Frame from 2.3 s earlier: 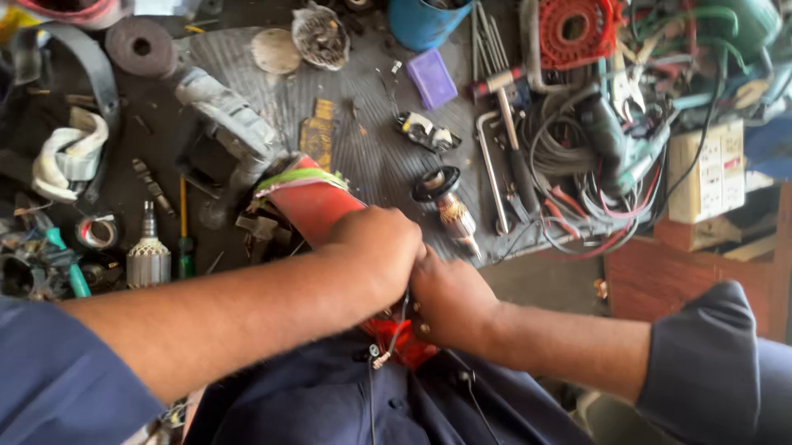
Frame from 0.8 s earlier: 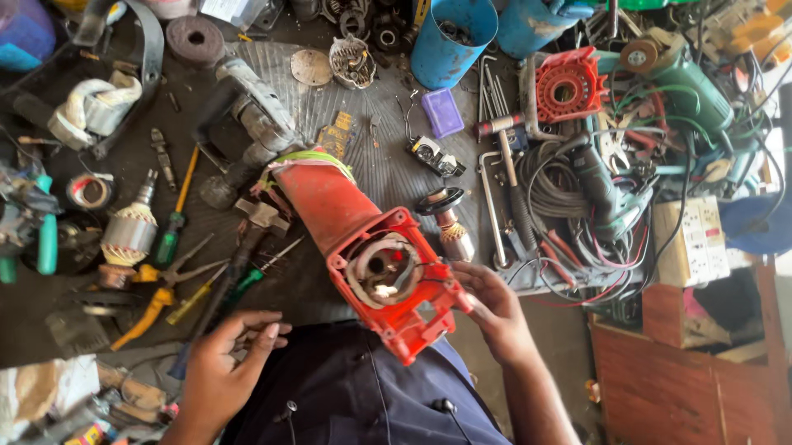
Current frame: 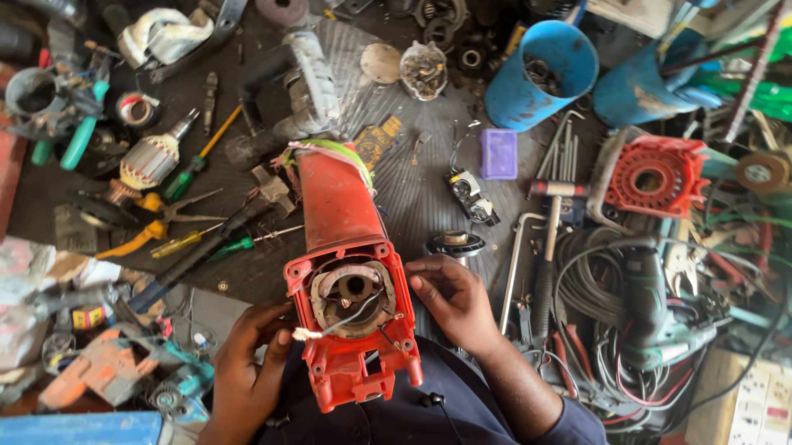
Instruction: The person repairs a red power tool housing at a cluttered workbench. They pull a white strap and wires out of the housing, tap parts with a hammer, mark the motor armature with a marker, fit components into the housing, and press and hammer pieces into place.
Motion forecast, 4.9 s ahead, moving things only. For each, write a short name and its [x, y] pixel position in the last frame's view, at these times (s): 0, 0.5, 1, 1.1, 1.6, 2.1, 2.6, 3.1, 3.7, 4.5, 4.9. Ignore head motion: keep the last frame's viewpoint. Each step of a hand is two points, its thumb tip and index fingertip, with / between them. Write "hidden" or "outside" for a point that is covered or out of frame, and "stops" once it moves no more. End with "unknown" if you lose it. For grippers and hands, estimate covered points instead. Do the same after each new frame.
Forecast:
red power tool housing: [344, 247] [351, 253] [368, 235] [371, 228] [381, 234] [371, 230] [361, 230] [369, 234] [322, 248] stops
steel sledge hammer with dark handle: [217, 241] [217, 241] [217, 241] [217, 241] [227, 227] [251, 222] [126, 300] [108, 351] [166, 355] [156, 403] [200, 337]
metal punch rod: [209, 103] [209, 103] [209, 103] [209, 103] [209, 103] [209, 103] [209, 103] [209, 103] [209, 103] [176, 80] [396, 324]
left hand: [287, 332]/[284, 307] [302, 325]/[297, 306] [274, 306]/[270, 292] [240, 292]/[236, 277] [203, 279]/[198, 243] [236, 268]/[217, 239] [202, 302]/[196, 281] [186, 323]/[171, 301] [176, 354]/[174, 326] [182, 407]/[176, 363] [217, 343]/[205, 308]
right hand: [416, 284]/[411, 270] [420, 280]/[414, 268] [439, 292]/[433, 277] [442, 296]/[440, 279] [451, 323]/[453, 304] [420, 351]/[444, 323] [458, 349]/[467, 338] [470, 303]/[481, 292] [303, 132]/[293, 98] [187, 100]/[177, 72] [386, 340]/[404, 277]

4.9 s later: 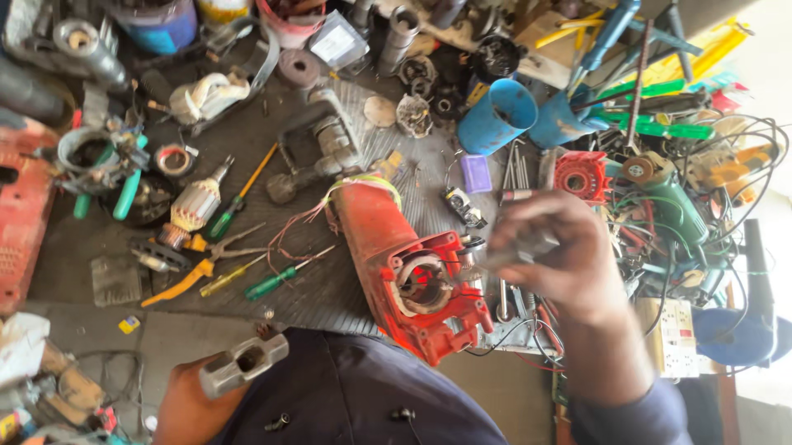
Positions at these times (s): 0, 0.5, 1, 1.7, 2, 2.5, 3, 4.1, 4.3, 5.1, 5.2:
steel sledge hammer with dark handle: [238, 371] [269, 352] [239, 364] [331, 321] [351, 302] [370, 313] [353, 322] [353, 331] [349, 338] [210, 305] [234, 297]
metal punch rod: [514, 253] [430, 290] [419, 286] hidden hidden hidden hidden hidden hidden [560, 280] [519, 263]
left hand: [249, 377]/[230, 346] [273, 365]/[265, 329] [247, 379]/[238, 357] [321, 353]/[312, 305] [347, 338]/[334, 286] [351, 346]/[342, 288] [340, 349]/[329, 297] [334, 366]/[329, 305] [357, 363]/[340, 308] [223, 344]/[219, 297] [240, 337]/[233, 295]
right hand: [502, 270]/[512, 226] [453, 325]/[434, 304] [414, 310]/[419, 277] [407, 309]/[406, 286] [405, 312]/[412, 292] [401, 313]/[408, 299] [403, 316]/[405, 303] [404, 319]/[397, 304] [407, 317]/[408, 307] [554, 282]/[553, 266] [509, 265]/[517, 239]

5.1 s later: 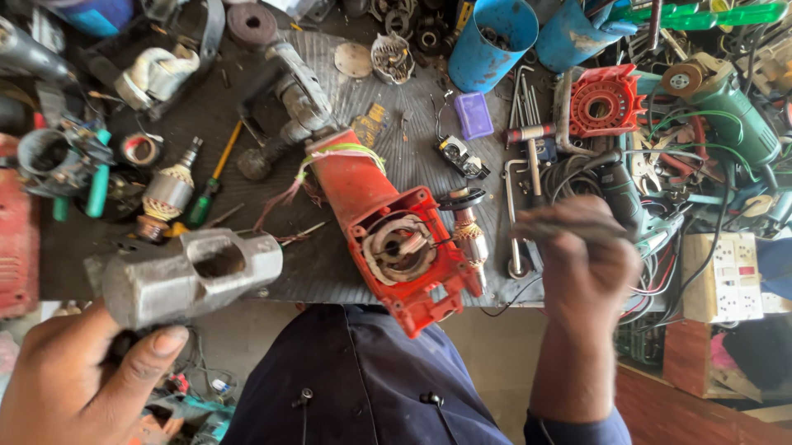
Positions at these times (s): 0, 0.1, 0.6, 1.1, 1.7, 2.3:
steel sledge hammer with dark handle: [167, 297] [194, 286] [297, 247] [392, 246] [450, 262] [450, 307]
metal punch rod: [563, 230] [517, 214] [429, 225] hidden hidden [430, 231]
left hand: [184, 335]/[181, 286] [203, 326]/[198, 283] [309, 288]/[278, 259] [393, 284]/[355, 235] [458, 310]/[440, 256] [420, 300]/[426, 288]
right hand: [553, 234]/[553, 214] [504, 218]/[511, 187] [443, 239]/[431, 226] [451, 239]/[433, 219] [444, 264]/[434, 218] [449, 241]/[425, 224]

